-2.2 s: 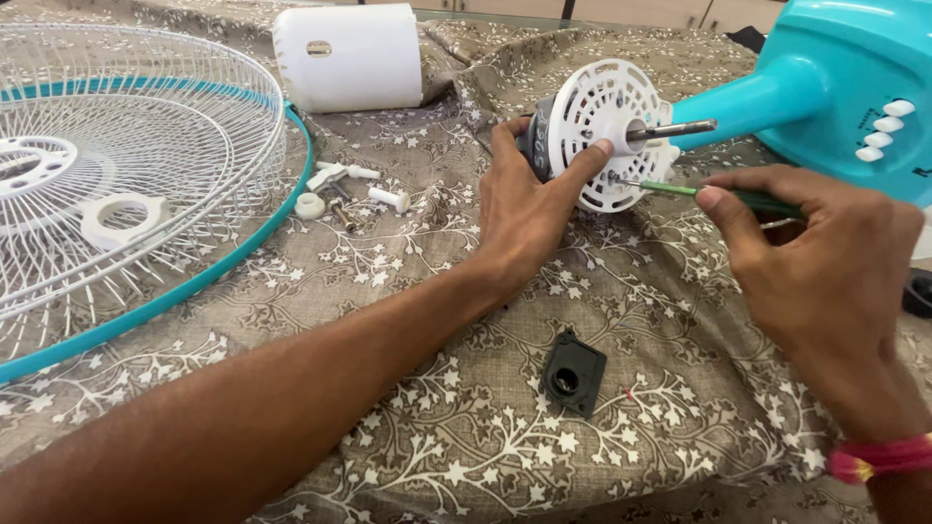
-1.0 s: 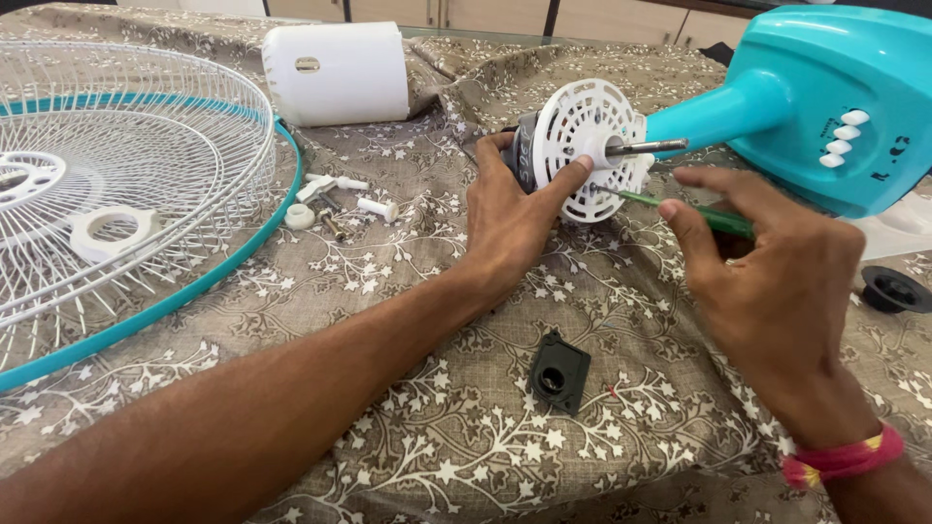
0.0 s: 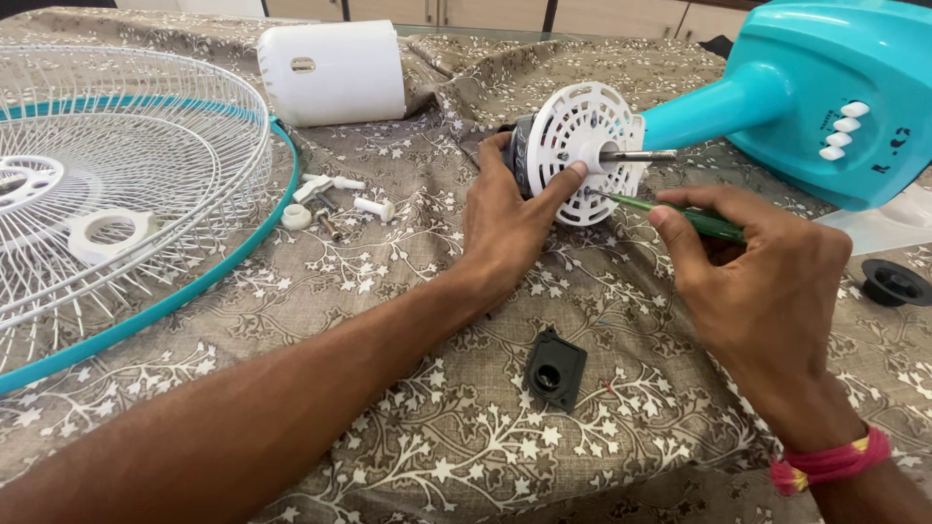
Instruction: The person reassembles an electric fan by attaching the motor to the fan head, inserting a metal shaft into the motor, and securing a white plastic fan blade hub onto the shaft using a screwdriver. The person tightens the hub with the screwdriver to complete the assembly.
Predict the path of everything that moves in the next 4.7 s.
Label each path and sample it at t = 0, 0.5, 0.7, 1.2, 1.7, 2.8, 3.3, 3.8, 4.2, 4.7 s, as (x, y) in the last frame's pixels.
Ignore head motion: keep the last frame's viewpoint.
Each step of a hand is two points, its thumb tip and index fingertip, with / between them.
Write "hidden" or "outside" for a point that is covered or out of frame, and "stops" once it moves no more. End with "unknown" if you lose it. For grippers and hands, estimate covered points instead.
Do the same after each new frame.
green-handled screwdriver: (667, 213) (666, 214) (665, 214) (661, 224) (648, 219) (637, 219) (633, 220) (634, 225) (655, 229) (647, 223)
right hand: (665, 212)/(668, 198) (663, 214)/(667, 199) (664, 215)/(669, 201) (653, 218)/(662, 198) (651, 212)/(664, 219) (636, 222)/(645, 223) (636, 215)/(642, 222) (639, 206)/(644, 225) (649, 230)/(656, 221) (639, 219)/(644, 212)

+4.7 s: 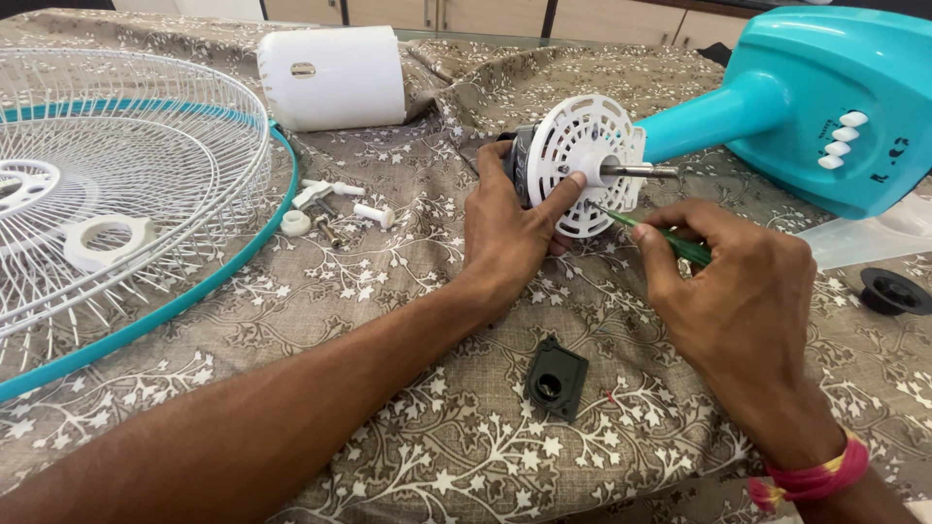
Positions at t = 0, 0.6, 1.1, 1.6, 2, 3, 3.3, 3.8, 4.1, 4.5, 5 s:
green-handled screwdriver: (650, 233) (648, 232) (646, 230) (641, 226) (655, 221) (661, 199) (649, 203) (637, 213) (628, 218) (616, 230) (638, 217)
left hand: (577, 180)/(521, 155) (579, 181)/(523, 154) (577, 181)/(521, 157) (576, 180)/(521, 157) (576, 179)/(520, 155) (567, 156)/(503, 149) (566, 156)/(504, 148) (569, 161)/(508, 153) (565, 161)/(511, 153) (564, 158)/(510, 149) (574, 166)/(515, 154)
right hand: (641, 229)/(646, 222) (647, 233)/(652, 223) (647, 228)/(660, 221) (645, 227)/(650, 225) (654, 236)/(658, 219) (672, 205)/(685, 199) (663, 195)/(669, 211) (641, 210)/(655, 233) (636, 204)/(645, 263) (620, 213)/(616, 253) (651, 228)/(637, 213)

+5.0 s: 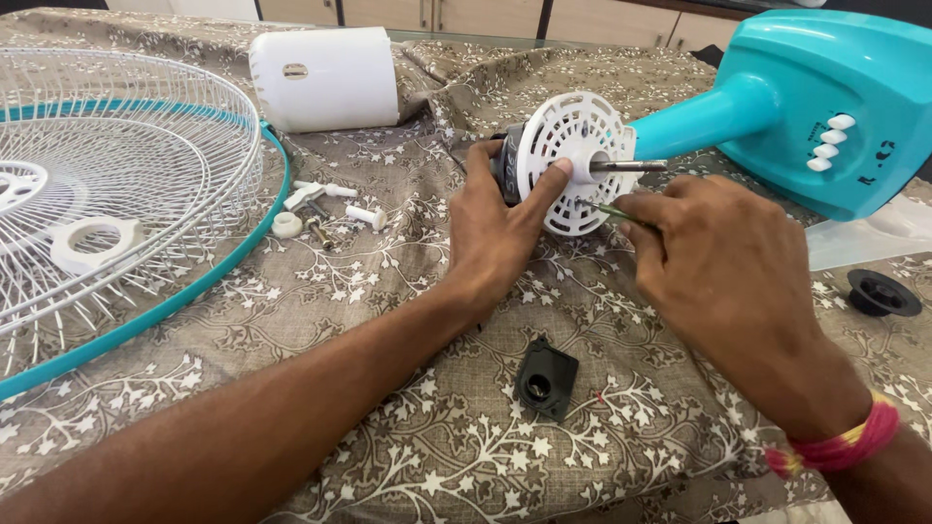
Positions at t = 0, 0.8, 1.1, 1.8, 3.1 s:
green-handled screwdriver: (629, 217) (609, 238) (602, 236) (590, 281) (598, 289)
fan motor with white perforated plate and metal shaft: (568, 163) (569, 172) (569, 173) (565, 183) (558, 182)
left hand: (565, 167)/(506, 155) (569, 177)/(513, 157) (566, 178)/(511, 151) (555, 184)/(494, 152) (523, 155)/(502, 211)
right hand: (641, 228)/(627, 213) (620, 234)/(600, 242) (613, 236)/(595, 243) (575, 290)/(581, 269) (614, 202)/(607, 147)

